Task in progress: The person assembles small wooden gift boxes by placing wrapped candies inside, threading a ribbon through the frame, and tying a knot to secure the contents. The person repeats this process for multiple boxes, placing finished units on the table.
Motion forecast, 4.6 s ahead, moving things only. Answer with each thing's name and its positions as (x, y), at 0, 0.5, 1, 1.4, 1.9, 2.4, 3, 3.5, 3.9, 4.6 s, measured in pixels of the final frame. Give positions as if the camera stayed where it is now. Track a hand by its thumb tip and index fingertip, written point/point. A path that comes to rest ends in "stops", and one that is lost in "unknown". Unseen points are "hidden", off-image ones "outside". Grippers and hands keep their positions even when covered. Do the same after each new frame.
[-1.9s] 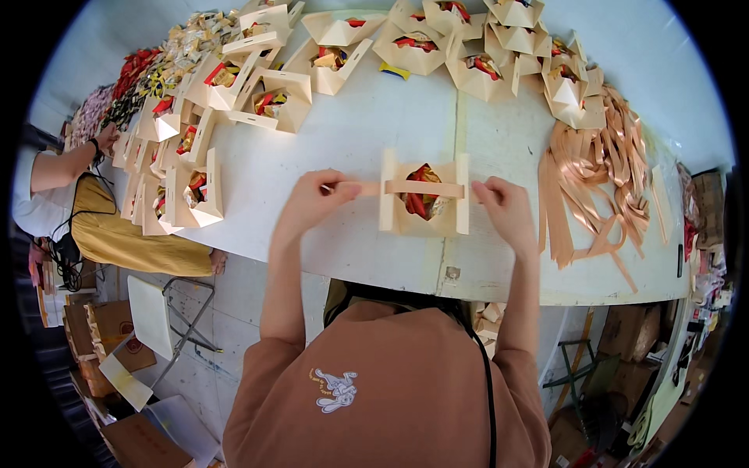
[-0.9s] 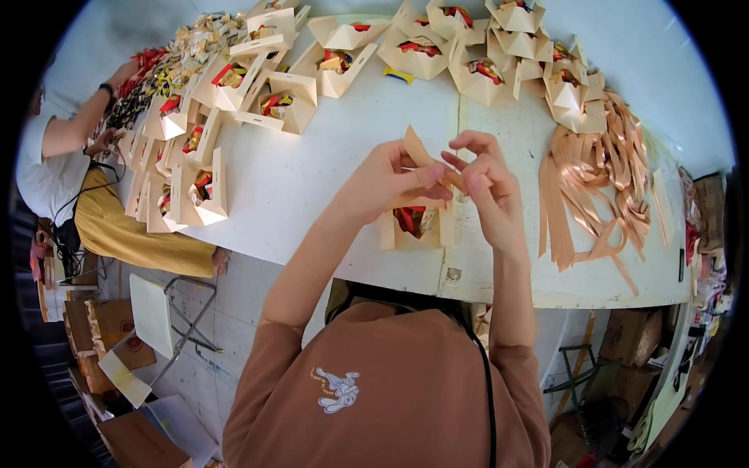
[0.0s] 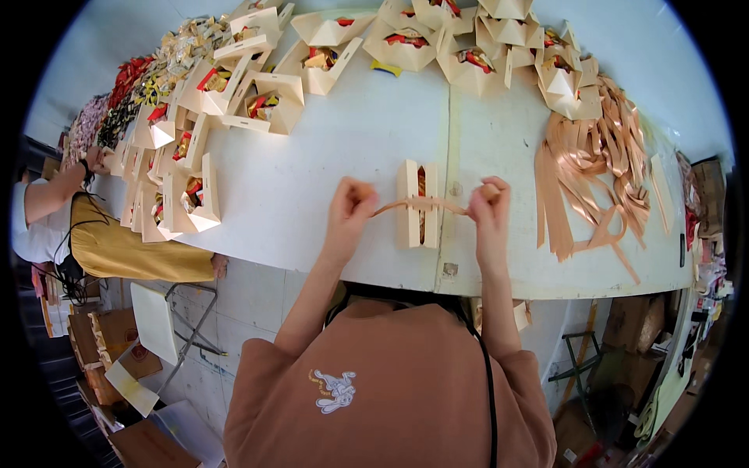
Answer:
peach satin ribbon: (421, 204) (420, 205) (434, 213) (420, 212) (423, 199) (419, 196) (423, 192) (430, 195) (422, 193) (426, 217)
left hand: (376, 198)/(365, 194) (423, 240)/(410, 184) (421, 241)/(424, 194) (411, 218)/(420, 194) (392, 203)/(398, 191) (411, 197)/(412, 188) (398, 214)/(393, 217) (414, 206)/(429, 194) (411, 197)/(398, 192) (424, 216)/(411, 210)
right hand: (474, 195)/(482, 179) (427, 246)/(438, 191) (440, 240)/(446, 195) (430, 214)/(429, 193) (445, 200)/(445, 198) (428, 188)/(428, 188) (439, 191)/(438, 183) (442, 192)/(436, 183) (416, 211)/(418, 205) (438, 216)/(430, 210)

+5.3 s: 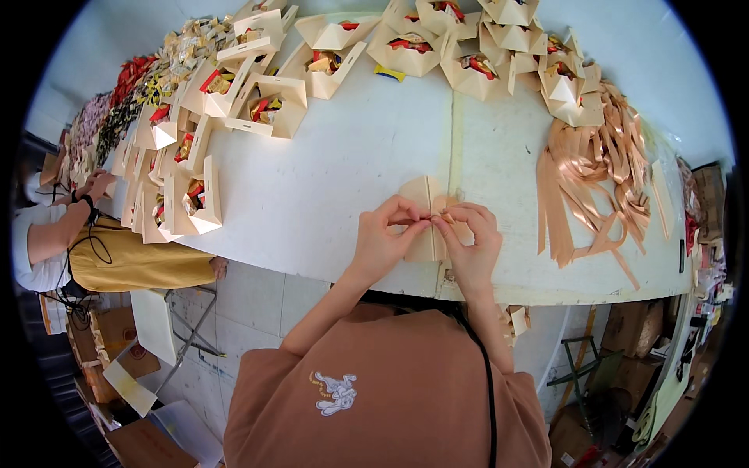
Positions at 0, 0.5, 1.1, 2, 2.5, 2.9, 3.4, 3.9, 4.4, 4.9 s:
beige gift box with candies: (269, 109) (269, 109) (269, 109) (264, 110) (329, 146) (331, 149) (324, 156) (322, 154) (344, 155) (351, 156)
peach satin ribbon: hidden hidden hidden hidden (524, 205) (531, 185) (444, 191) (431, 246) (418, 252) (422, 256)
left hand: (423, 221)/(414, 219) (425, 215)/(421, 213) (426, 213)/(406, 205) (253, 137)/(257, 120) (346, 181)/(347, 159) (333, 194)/(334, 173) (442, 267)/(449, 254) (355, 189)/(352, 180) (356, 176)/(355, 174) (363, 177)/(362, 174)
right hand: (440, 219)/(448, 217) (444, 216)/(451, 215) (444, 217)/(450, 216) (551, 271)/(557, 262) (488, 263)/(504, 239) (520, 248)/(521, 222) (450, 262)/(452, 240) (528, 170)/(506, 167) (381, 175)/(375, 189) (382, 172)/(376, 186)

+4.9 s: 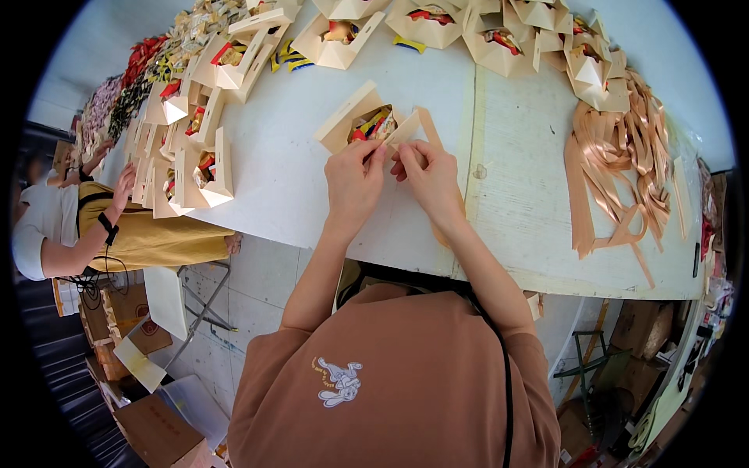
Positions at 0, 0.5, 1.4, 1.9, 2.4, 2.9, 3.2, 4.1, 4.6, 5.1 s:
beige gift box with candies: (369, 126) (376, 127) (405, 144) (434, 134) (423, 135) (432, 139) (434, 141) (434, 141) (424, 158) (425, 176)
peach satin ribbon: (440, 234) (444, 235) (423, 126) (433, 115) (510, 131) (508, 132) (510, 135) (431, 128) (425, 152) (443, 116)
left hand: (380, 149)/(380, 146) (398, 153)/(397, 150) (349, 109)/(346, 112) (325, 113)/(338, 119) (400, 146)/(394, 126) (394, 161)/(394, 127) (397, 158)/(393, 125) (368, 138)/(371, 127) (314, 127)/(322, 141) (437, 141)/(439, 130)
right hand: (401, 144)/(394, 159) (409, 145)/(401, 157) (445, 130)/(456, 156) (514, 105)/(519, 104) (409, 107)/(418, 112) (402, 136)/(412, 137) (397, 137)/(408, 139) (471, 123)/(480, 120) (541, 149)/(545, 160) (436, 125)/(451, 112)

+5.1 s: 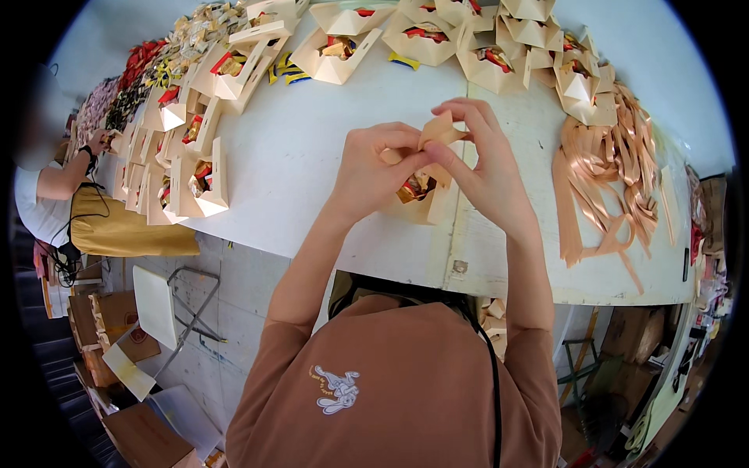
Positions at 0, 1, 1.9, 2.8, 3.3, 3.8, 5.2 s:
beige gift box with candies: (418, 191) (418, 192) (416, 194) (417, 199) (418, 196) (419, 186) (407, 210)
peach satin ribbon: (435, 133) (429, 160) (417, 192) (416, 195) (411, 194) (417, 193) (419, 205)
left hand: (430, 157)/(431, 147) (417, 171)/(408, 165) (408, 193)/(407, 163) (409, 202)/(404, 170) (408, 208)/(398, 171) (415, 211)/(406, 175) (407, 216)/(416, 208)
right hand: (429, 142)/(443, 130) (442, 131)/(424, 144) (427, 203)/(450, 164) (426, 202)/(433, 159) (419, 191)/(417, 158) (417, 194)/(430, 174) (440, 192)/(436, 189)

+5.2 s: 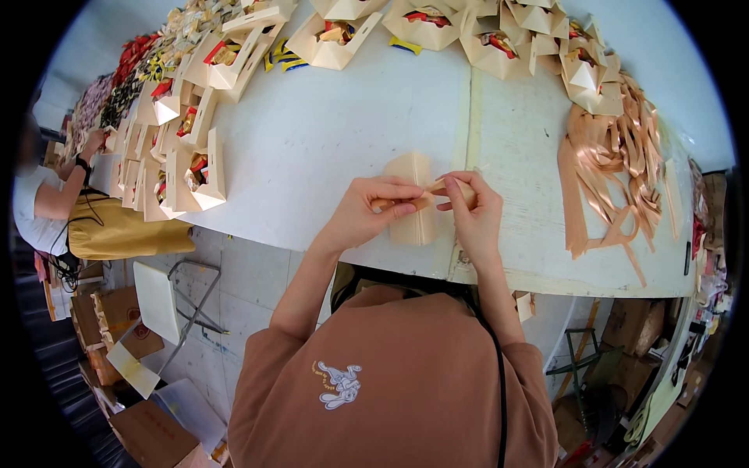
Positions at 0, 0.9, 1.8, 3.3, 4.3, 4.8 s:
beige gift box with candies: (411, 199) (420, 202) (474, 236) hidden hidden hidden
peach satin ribbon: (424, 194) (424, 200) (472, 239) hidden hidden hidden
beige gift box with candies: (335, 39) (335, 39) (335, 39) (386, 141) (393, 140) (393, 140)
peach satin ribbon: hidden hidden hidden (532, 259) (523, 179) (574, 201)
peach satin ribbon: hidden hidden hidden hidden (526, 106) (402, 103)
left hand: (412, 206)/(421, 198) (420, 199)/(399, 198) (443, 239)/(426, 225) (415, 183)/(415, 170) (418, 1)/outside (326, 56)/(333, 52)
right hand: (445, 181)/(441, 178) (431, 205)/(431, 200) (510, 237)/(510, 245) (458, 159)/(459, 160) (575, 198)/(574, 193) (668, 260)/(665, 249)

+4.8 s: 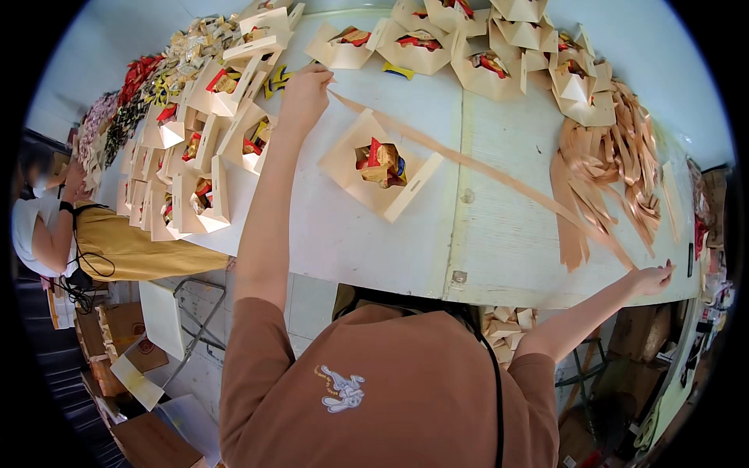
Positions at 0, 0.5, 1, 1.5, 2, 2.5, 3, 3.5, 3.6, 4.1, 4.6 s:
beige gift box with candies: (380, 165) (380, 165) (382, 163) (380, 166) (405, 199) (391, 203) (407, 199) (412, 206) (415, 206) (419, 207) (424, 213)
peach satin ribbon: (568, 216) (633, 285) (523, 259) (517, 256) (519, 254) (488, 205) (478, 195) (479, 203) (479, 201) (436, 197) (422, 209)
peach satin ribbon: (398, 126) (399, 103) (398, 90) stops
left hand: (323, 83)/(329, 79) (353, 77)/(355, 67) (394, 191)/(394, 183) (400, 195)/(400, 190) (386, 173)/(381, 182) (367, 167)/(366, 167) (373, 208)/(375, 175) (365, 199)/(363, 181) (354, 201)/(354, 185) (370, 209)/(378, 194) (335, 203)/(326, 213)
right hand: (669, 266)/(665, 256) (692, 258)/(691, 252) (412, 196)/(413, 202) (412, 195)/(409, 199) (448, 181)/(455, 200) (385, 170)/(389, 179) (380, 199)/(388, 203) (365, 203)/(384, 205) (366, 205)/(384, 205) (470, 185)/(473, 174) (486, 204)/(497, 214)

